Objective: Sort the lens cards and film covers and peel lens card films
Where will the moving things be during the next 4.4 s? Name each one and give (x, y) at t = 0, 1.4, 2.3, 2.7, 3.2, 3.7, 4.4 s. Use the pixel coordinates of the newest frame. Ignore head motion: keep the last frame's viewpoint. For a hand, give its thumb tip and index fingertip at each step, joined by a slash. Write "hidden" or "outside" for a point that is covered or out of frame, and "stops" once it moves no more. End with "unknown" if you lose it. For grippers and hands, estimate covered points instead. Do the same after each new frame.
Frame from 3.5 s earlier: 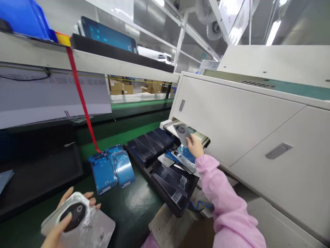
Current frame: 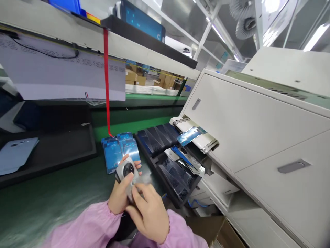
stack of silver phone back covers: (127, 179) (138, 195) (132, 198) (137, 194) (133, 198) (135, 199) (128, 198)
silver phone back cover with blue inside: (190, 136) (190, 136) (189, 157) (138, 194) hidden hidden hidden
silver phone back cover with blue inside: hidden hidden (186, 154) (186, 154) (194, 148) (148, 190) (137, 190)
silver phone back cover: hidden hidden hidden (200, 160) (200, 160) (200, 160) (192, 162)
left hand: (132, 172)/(128, 156) (134, 164)/(138, 156) (132, 170)/(133, 161) (137, 169)/(144, 166) (134, 173)/(139, 168) (134, 172)/(139, 162) (128, 172)/(138, 168)
right hand: (139, 200)/(134, 189) (141, 173)/(145, 171) (198, 164)/(194, 160) (155, 195)/(153, 184) (197, 150)/(194, 152) (157, 185)/(157, 177) (194, 171)/(194, 164)

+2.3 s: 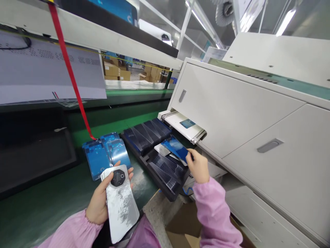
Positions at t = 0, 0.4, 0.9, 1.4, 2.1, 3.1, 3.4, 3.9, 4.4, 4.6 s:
stack of silver phone back covers: (120, 201) (126, 196) (122, 201) (124, 202) (117, 202) (124, 189) (105, 187) (92, 226) (100, 215) (92, 224)
silver phone back cover with blue inside: (178, 149) (128, 196) hidden hidden hidden hidden hidden hidden hidden hidden
silver phone back cover with blue inside: (170, 147) (170, 147) (182, 140) (133, 192) (122, 194) hidden hidden hidden hidden hidden
silver phone back cover: hidden (183, 154) (183, 154) (183, 154) (182, 154) (113, 180) (90, 187) (58, 240) hidden hidden
silver phone back cover: (161, 149) (161, 149) (161, 149) (161, 149) (161, 149) (161, 149) (161, 149) (163, 148) (132, 188) (112, 191)
left hand: (118, 173)/(119, 162) (124, 170)/(131, 166) (120, 175)/(126, 168) (120, 174)/(126, 163) (114, 175)/(125, 169) (110, 166)/(121, 158) (99, 185)/(100, 161) (91, 182)/(117, 180) (95, 180)/(119, 178) (89, 192)/(118, 187)
right hand: (187, 155)/(183, 151) (143, 195)/(141, 183) (185, 142)/(182, 143) (146, 183)/(145, 175) (185, 161)/(184, 155) (143, 193)/(131, 176) (118, 203)/(113, 183) (171, 154)/(167, 143) (142, 189)/(130, 183) (113, 219)/(96, 220)

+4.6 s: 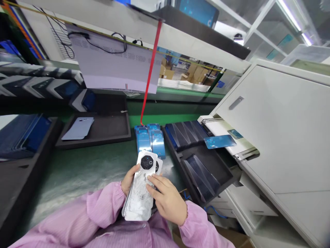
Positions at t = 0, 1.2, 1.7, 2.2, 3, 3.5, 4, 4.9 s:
stack of silver phone back covers: (140, 189) (143, 172) (128, 167) (140, 160) (140, 168) (141, 174) (228, 219) (244, 193)
silver phone back cover with blue inside: (220, 142) (220, 142) (219, 145) (190, 164) (149, 170) hidden hidden hidden
left hand: (142, 165)/(159, 172) (144, 189)/(140, 157) (141, 180)/(141, 171) (147, 173)/(153, 163) (149, 180)/(155, 168) (156, 193)/(159, 171) (189, 189)/(194, 172) (221, 182)/(214, 182)
right hand: (154, 195)/(143, 188) (129, 192)/(151, 150) (207, 149)/(209, 138) (194, 159)/(192, 155) (149, 167)/(156, 155) (131, 198)/(159, 158) (212, 225)/(228, 188) (242, 193)/(234, 182)

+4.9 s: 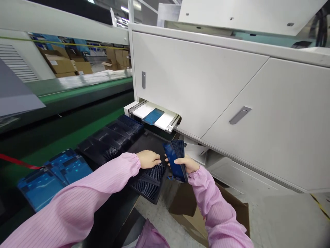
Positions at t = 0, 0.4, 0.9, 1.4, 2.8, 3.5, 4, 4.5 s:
stack of silver phone back covers: (176, 161) (162, 148) (149, 148) (153, 143) (146, 158) (149, 155) stops
left hand: (161, 162)/(158, 164) (137, 147)/(139, 149) (129, 150)/(132, 146) (133, 153)/(136, 148) (135, 138)/(143, 142) (138, 176)/(118, 168) (135, 184)/(122, 167) (139, 192)/(116, 166)
right hand: (174, 163)/(169, 154) (159, 155)/(156, 144) (148, 156)/(146, 146) (152, 151)/(149, 142) (154, 155)/(151, 156) (149, 151)/(147, 144) (155, 153)/(149, 151) (159, 152)/(152, 151)

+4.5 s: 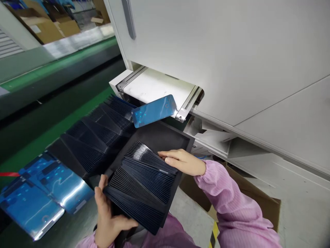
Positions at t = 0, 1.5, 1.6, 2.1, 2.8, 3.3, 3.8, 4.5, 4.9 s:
stack of silver phone back covers: (150, 161) (153, 156) (153, 155) (153, 150) (155, 150) (157, 152) (158, 154) (156, 155) (155, 157)
silver phone back cover with blue inside: hidden hidden hidden (147, 163) (154, 166) (151, 165) (127, 184) (156, 168) (154, 168)
left hand: (137, 218)/(97, 187) (161, 198)/(159, 172) (159, 198)/(159, 173) (154, 193)/(157, 176) (150, 177)/(154, 167) (136, 157)/(135, 160) (117, 187)/(129, 165) (151, 167)/(149, 169) (139, 154)/(141, 138)
right hand: (165, 161)/(155, 154) (169, 172)/(157, 160) (171, 168)/(159, 155) (170, 174)/(163, 172) (171, 173)/(165, 171) (172, 175)/(164, 165) (168, 179)/(164, 168) (175, 179)/(164, 170) (170, 176)/(163, 158)

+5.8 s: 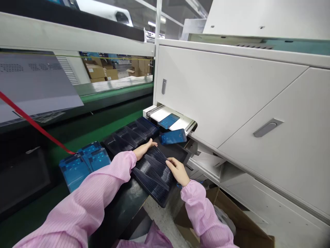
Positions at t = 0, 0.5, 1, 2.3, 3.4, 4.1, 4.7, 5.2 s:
blue-filmed phone back cover: (173, 136) (173, 136) (170, 148) (165, 158) hidden hidden hidden hidden
blue-filmed phone back cover: (169, 121) (169, 121) (169, 121) (169, 121) (169, 121) (181, 124) (165, 152) (167, 155)
left hand: (152, 138)/(158, 144) (148, 139)/(158, 141) (146, 142)/(154, 145) (127, 174)/(134, 166) (86, 205)/(97, 191) (98, 192)/(109, 180) (93, 203)/(103, 193) (100, 215)/(108, 214)
right hand: (168, 161)/(166, 162) (175, 159)/(168, 158) (173, 154)/(177, 144) (169, 158)/(166, 158) (164, 160)/(163, 158) (181, 127)/(179, 130) (165, 155)/(166, 157) (167, 157)/(166, 158)

